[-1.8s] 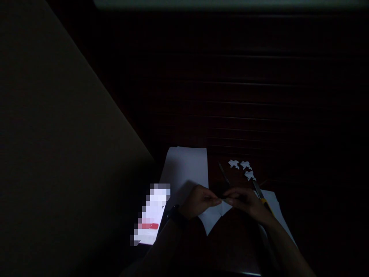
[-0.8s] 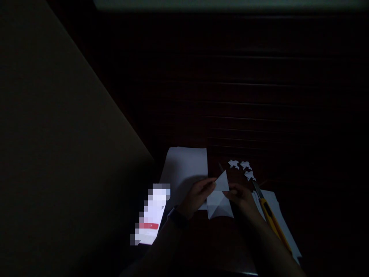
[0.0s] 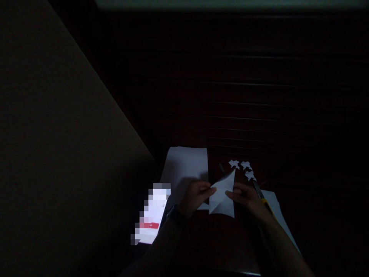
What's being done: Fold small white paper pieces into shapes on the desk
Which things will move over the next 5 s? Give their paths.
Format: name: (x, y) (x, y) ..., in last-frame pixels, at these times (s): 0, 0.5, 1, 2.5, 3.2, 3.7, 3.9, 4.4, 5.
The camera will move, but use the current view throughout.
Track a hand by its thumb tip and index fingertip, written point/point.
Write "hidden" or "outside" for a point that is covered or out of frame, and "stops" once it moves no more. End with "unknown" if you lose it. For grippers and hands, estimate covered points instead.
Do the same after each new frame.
creased white origami paper: (222, 195) (222, 192) (222, 200) (225, 208) (223, 206) (220, 209) (220, 210) (222, 208) (222, 207)
left hand: (217, 188)/(217, 193) (216, 184)/(214, 175) (219, 188)/(222, 182) (221, 194)/(223, 195) (220, 189)/(224, 185) (220, 191)/(224, 185) (221, 194)/(225, 187) (221, 193)/(224, 189) (219, 196)/(224, 189)
right hand: (230, 194)/(226, 187) (231, 190)/(227, 183) (231, 189)/(230, 182) (225, 193)/(227, 179) (228, 190)/(226, 180) (229, 193)/(226, 184) (229, 193)/(227, 185) (229, 190)/(228, 190) (226, 189)/(224, 193)

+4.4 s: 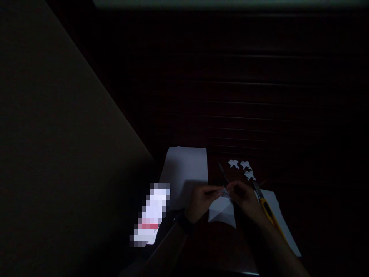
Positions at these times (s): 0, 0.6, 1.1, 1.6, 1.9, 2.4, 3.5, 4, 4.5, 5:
creased white origami paper: (222, 208) (222, 206) (220, 205) (220, 209) (221, 211) (223, 207) (222, 216) (223, 214) (221, 209) (222, 210)
left hand: (221, 193)/(224, 188) (219, 195)/(224, 188) (220, 193)/(219, 186) (221, 192)/(222, 194) (222, 193)/(223, 198) (224, 192)/(226, 188) (228, 203)/(223, 197) (224, 197)/(222, 199) (220, 193)/(219, 195) (223, 196)/(222, 196)
right hand: (229, 190)/(228, 189) (226, 189)/(224, 193) (224, 193)/(225, 189) (222, 197)/(224, 191) (221, 199)/(223, 191) (226, 190)/(226, 189) (224, 196)/(226, 199) (225, 194)/(226, 197) (225, 196)/(227, 200) (227, 194)/(227, 197)

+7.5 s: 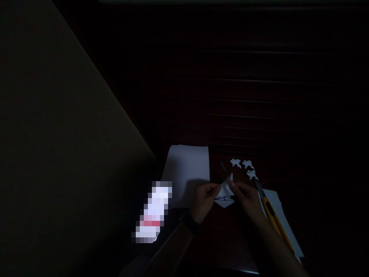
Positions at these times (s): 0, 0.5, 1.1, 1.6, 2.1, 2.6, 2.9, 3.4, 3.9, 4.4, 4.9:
left hand: (221, 186)/(224, 187) (220, 185)/(222, 185) (224, 189)/(222, 185) (224, 192)/(223, 185) (222, 187)/(225, 191) (223, 188)/(224, 186) (223, 190)/(224, 187) (221, 195)/(222, 187) (223, 192)/(223, 186) (218, 188)/(219, 188) (221, 193)/(225, 190)
right hand: (232, 184)/(227, 183) (234, 184)/(229, 183) (234, 185)/(228, 183) (235, 185)/(228, 183) (232, 188)/(228, 187) (231, 190)/(236, 180) (229, 189)/(231, 179) (228, 190)/(227, 184) (229, 193)/(229, 182) (238, 184)/(229, 180) (232, 191)/(228, 185)

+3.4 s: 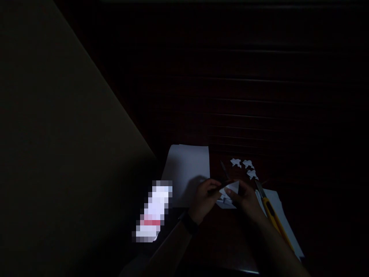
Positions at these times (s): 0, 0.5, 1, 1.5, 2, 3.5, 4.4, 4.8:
left hand: (221, 195)/(222, 187) (223, 192)/(224, 186) (219, 187)/(219, 188) (222, 193)/(225, 189) (221, 197)/(224, 189) (217, 188)/(223, 182) (222, 188)/(228, 184) (223, 188)/(228, 189)
right hand: (228, 190)/(228, 183) (229, 193)/(230, 182) (238, 184)/(229, 180) (232, 191)/(228, 184) (232, 193)/(230, 187) (227, 196)/(227, 181) (233, 189)/(229, 183) (233, 189)/(232, 184)

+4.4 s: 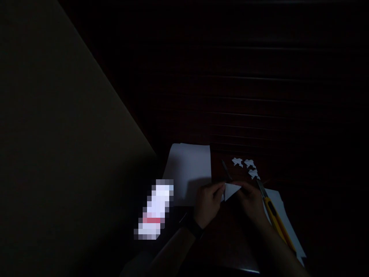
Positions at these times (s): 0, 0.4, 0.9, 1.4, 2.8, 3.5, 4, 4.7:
creased white origami paper: (229, 191) (230, 194) (229, 196) (233, 196) (228, 199) (224, 195) (224, 193) (232, 193)
left hand: (224, 187)/(230, 183) (224, 188)/(229, 188) (223, 189)/(229, 190) (229, 194)/(234, 188) (227, 190)/(230, 184) (218, 193)/(229, 187) (217, 190)/(226, 182) (227, 190)/(231, 187)
right hand: (235, 188)/(230, 183) (235, 188)/(234, 184) (231, 192)/(231, 185) (232, 187)/(232, 184) (231, 189)/(232, 180) (229, 193)/(228, 187) (228, 199)/(227, 181) (232, 190)/(231, 186)

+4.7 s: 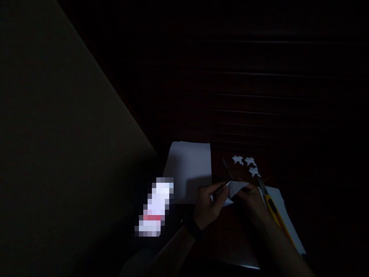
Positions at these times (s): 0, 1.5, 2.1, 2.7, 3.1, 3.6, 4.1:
left hand: (227, 188)/(232, 185) (227, 190)/(231, 193) (223, 187)/(228, 185) (230, 191)/(228, 184) (227, 189)/(228, 184) (222, 183)/(225, 180) (223, 184)/(225, 179)
right hand: (233, 188)/(231, 184) (233, 187)/(236, 179) (231, 188)/(234, 176) (234, 186)/(234, 177) (238, 186)/(233, 177) (235, 188)/(237, 176) (236, 188)/(235, 174)

